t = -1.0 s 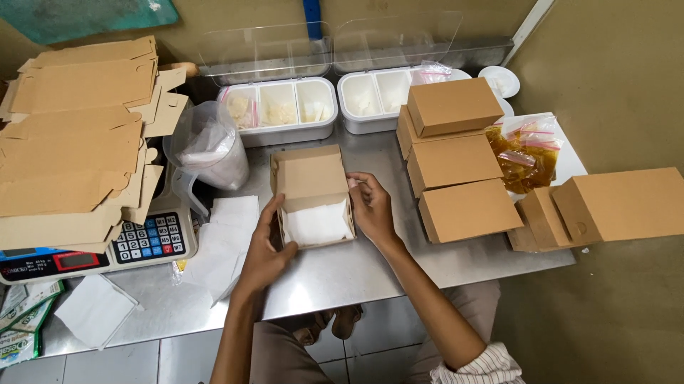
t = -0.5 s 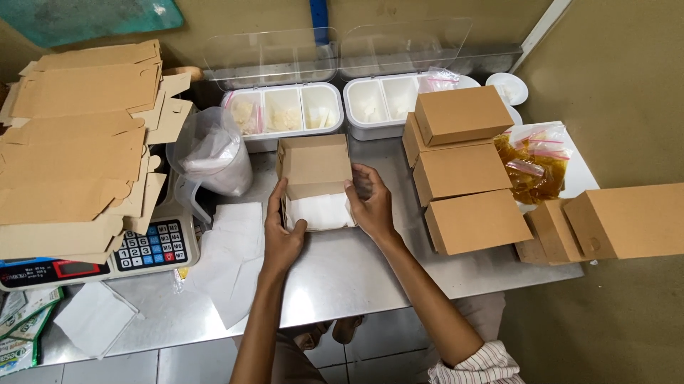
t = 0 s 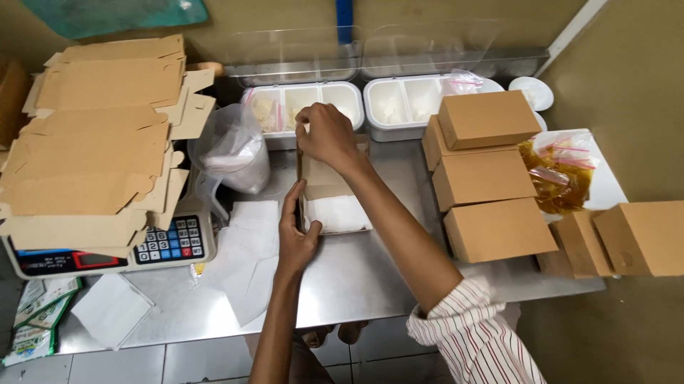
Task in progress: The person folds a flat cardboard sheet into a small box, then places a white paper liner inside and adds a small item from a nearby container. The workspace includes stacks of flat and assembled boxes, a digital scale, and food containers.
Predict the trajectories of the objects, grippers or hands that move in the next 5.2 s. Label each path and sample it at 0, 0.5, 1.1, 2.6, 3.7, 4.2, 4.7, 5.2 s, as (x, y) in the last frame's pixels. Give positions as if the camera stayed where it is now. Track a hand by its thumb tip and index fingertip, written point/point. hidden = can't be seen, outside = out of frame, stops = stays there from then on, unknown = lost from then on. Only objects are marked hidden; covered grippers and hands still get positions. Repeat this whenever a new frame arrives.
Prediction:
small clear zip bag with pink seal: hidden hidden hidden hidden hidden hidden (340, 199) (358, 208)
right hand: (303, 129)/(298, 125) (299, 126)/(302, 118) (290, 118)/(291, 117) (356, 207)/(366, 202) (280, 110)/(291, 117) (295, 104)/(298, 105) (349, 196)/(349, 192) (366, 206)/(365, 195)

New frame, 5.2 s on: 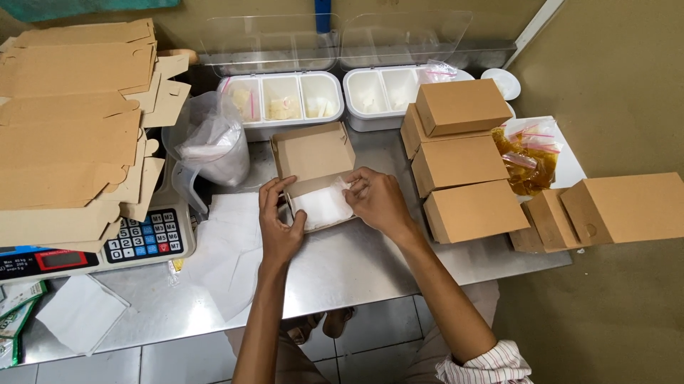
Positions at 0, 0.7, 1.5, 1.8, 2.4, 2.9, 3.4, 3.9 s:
open brown cardboard box with white liner: (315, 178) (315, 177) (316, 175) (318, 174) (326, 172) (327, 175) stops
right hand: (349, 194)/(348, 183) (353, 193)/(350, 190) (348, 197)/(346, 186) (348, 196)/(362, 162) (350, 201)/(360, 170) (344, 172)/(365, 133) (273, 141)/(268, 133) (250, 116)/(259, 110)

